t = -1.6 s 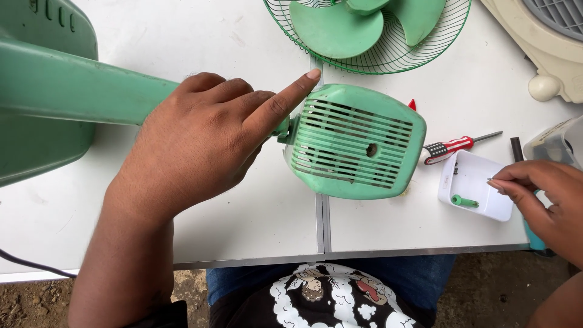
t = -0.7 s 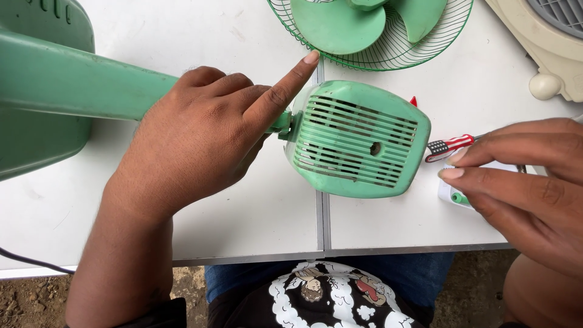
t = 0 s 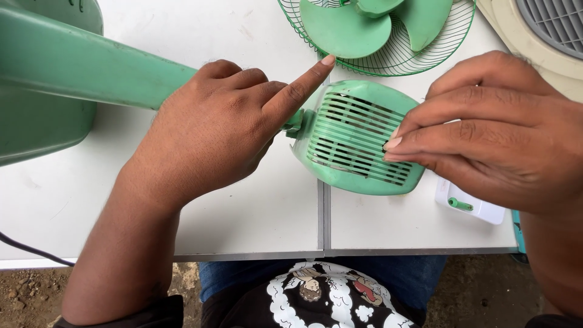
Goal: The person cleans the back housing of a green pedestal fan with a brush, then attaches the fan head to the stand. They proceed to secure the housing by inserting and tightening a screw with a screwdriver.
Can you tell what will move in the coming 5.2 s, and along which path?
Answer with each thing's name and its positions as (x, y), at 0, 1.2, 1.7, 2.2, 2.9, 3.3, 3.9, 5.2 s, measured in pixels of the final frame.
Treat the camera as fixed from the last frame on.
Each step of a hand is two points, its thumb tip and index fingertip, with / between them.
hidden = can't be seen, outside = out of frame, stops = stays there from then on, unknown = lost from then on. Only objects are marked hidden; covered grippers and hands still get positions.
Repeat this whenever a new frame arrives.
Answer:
green pedestal fan stand: (102, 71) (106, 70) (107, 69) (109, 67) (114, 67) (113, 67) (117, 68) (118, 67)
green vented fan motor housing: (364, 137) (364, 135) (364, 135) (365, 132) (365, 130) (365, 125) (363, 128) (362, 129)
left hand: (252, 113)/(324, 64) (250, 111)/(322, 63) (249, 109)/(322, 58) (250, 107)/(323, 58) (251, 108)/(327, 61) (251, 107)/(327, 61) (252, 108)/(329, 59) (240, 108)/(349, 67)
right hand: (394, 152)/(392, 147) (394, 134)/(407, 143) (395, 139)/(406, 143) (419, 143)/(410, 148) (403, 139)/(409, 144) (397, 138)/(402, 133) (382, 140)/(393, 79) (367, 196)/(387, 78)

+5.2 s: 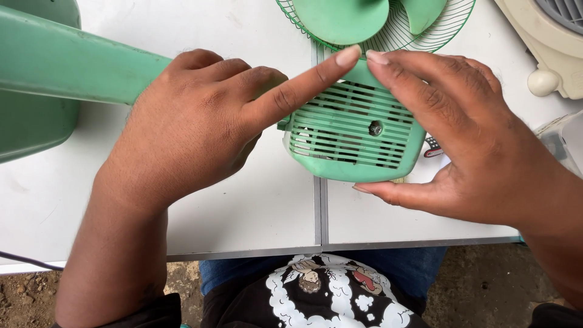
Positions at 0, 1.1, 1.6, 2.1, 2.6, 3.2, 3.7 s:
left hand: (225, 104)/(338, 57) (228, 107)/(345, 66) (226, 106)/(346, 66) (230, 107)/(330, 48) (225, 106)/(340, 71) (226, 111)/(345, 85) (230, 111)/(349, 86)
right hand: (362, 193)/(380, 68) (392, 139)/(385, 132) (400, 182)/(408, 126) (354, 187)/(405, 79) (353, 186)/(408, 95) (362, 212)/(392, 101) (404, 152)/(382, 130)

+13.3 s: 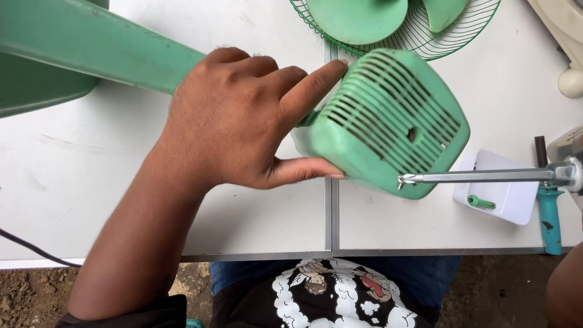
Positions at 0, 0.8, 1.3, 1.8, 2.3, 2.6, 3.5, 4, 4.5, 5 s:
green pedestal fan stand: (109, 44) (118, 28) (129, 25) (133, 28) (123, 23) (115, 9) (118, 60) (114, 56) (104, 57) (114, 59)
green vented fan motor housing: (386, 123) (394, 99) (393, 99) (395, 105) (392, 102) (389, 85) (389, 140) (395, 142) (388, 140) (390, 133)
screwdriver with American flag handle: hidden hidden (506, 93) (471, 90) (475, 101) stops
left hand: (346, 174)/(334, 67) (349, 152)/(255, 95) (344, 154)/(255, 92) (344, 160)/(254, 95) (344, 158)/(254, 92) (314, 131)/(269, 50) (252, 66)/(263, 94) (250, 76)/(264, 109) stops

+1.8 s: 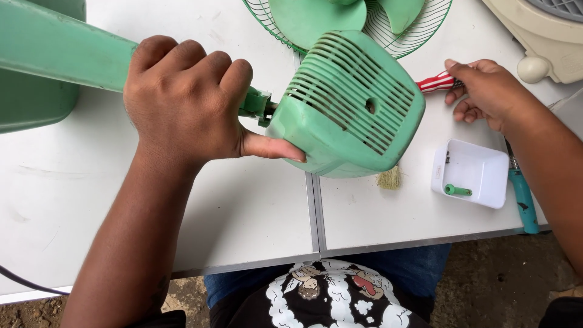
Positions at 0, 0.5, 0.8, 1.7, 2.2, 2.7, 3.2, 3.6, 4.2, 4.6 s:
green pedestal fan stand: (84, 53) (73, 49) (66, 37) (70, 84) (65, 82) (55, 83) (66, 84) (66, 88) (75, 105) (75, 100)
green vented fan motor housing: (350, 104) (346, 102) (337, 85) (343, 137) (350, 138) (345, 137) (346, 130) (343, 134) (349, 151) (343, 152)
screwdriver with American flag handle: (435, 83) (425, 93) stops
left hand: (309, 160)/(215, 106) (309, 158)/(214, 104) (279, 135)/(226, 63) (206, 79)/(221, 104) (205, 89)/(223, 119) (202, 91)/(220, 123) (204, 89)/(222, 122) (202, 95)/(225, 119) (220, 119)/(242, 137) (221, 116)/(243, 133)
right hand: (446, 61)/(458, 77) (416, 189)/(469, 43) (326, 156)/(383, 16) (335, 179)/(356, 84) (345, 192)/(395, 68) (344, 192)/(382, 73) (341, 191)/(389, 69) (338, 195)/(381, 74) (342, 201)/(390, 101) (334, 200)/(384, 104)

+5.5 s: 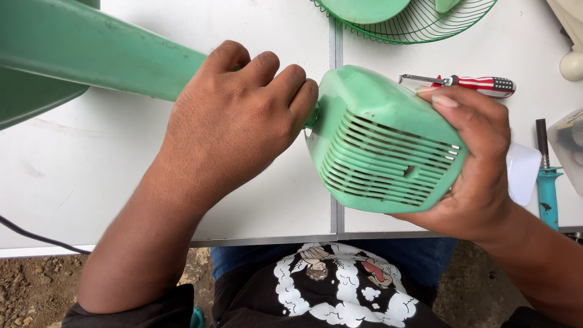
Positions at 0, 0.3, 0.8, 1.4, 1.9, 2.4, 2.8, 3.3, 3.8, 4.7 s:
green pedestal fan stand: (105, 51) (113, 53) (115, 48) (117, 32) (93, 23) (86, 34) (83, 32) (72, 53) (74, 62) (81, 78)
green vented fan motor housing: (384, 142) (395, 141) (393, 137) (390, 121) (410, 73) (403, 89) (388, 101) (377, 120) (398, 117) (393, 130)
left hand: (263, 79)/(274, 115) (270, 77)/(283, 110) (269, 74)/(281, 107) (274, 67)/(284, 91) (287, 82)/(272, 74) (269, 82)/(263, 89) (285, 126)/(288, 67) (256, 105)/(305, 57) (247, 107)/(318, 46) (257, 113)/(325, 61)
right hand: (360, 196)/(450, 102) (371, 187)/(466, 105) (369, 186)/(459, 106) (359, 168)/(452, 76) (390, 159)/outside (390, 169)/(463, 7) (376, 167)/(441, 24) (368, 186)/(433, 46) (389, 188)/(464, 48) (386, 200)/(460, 70)

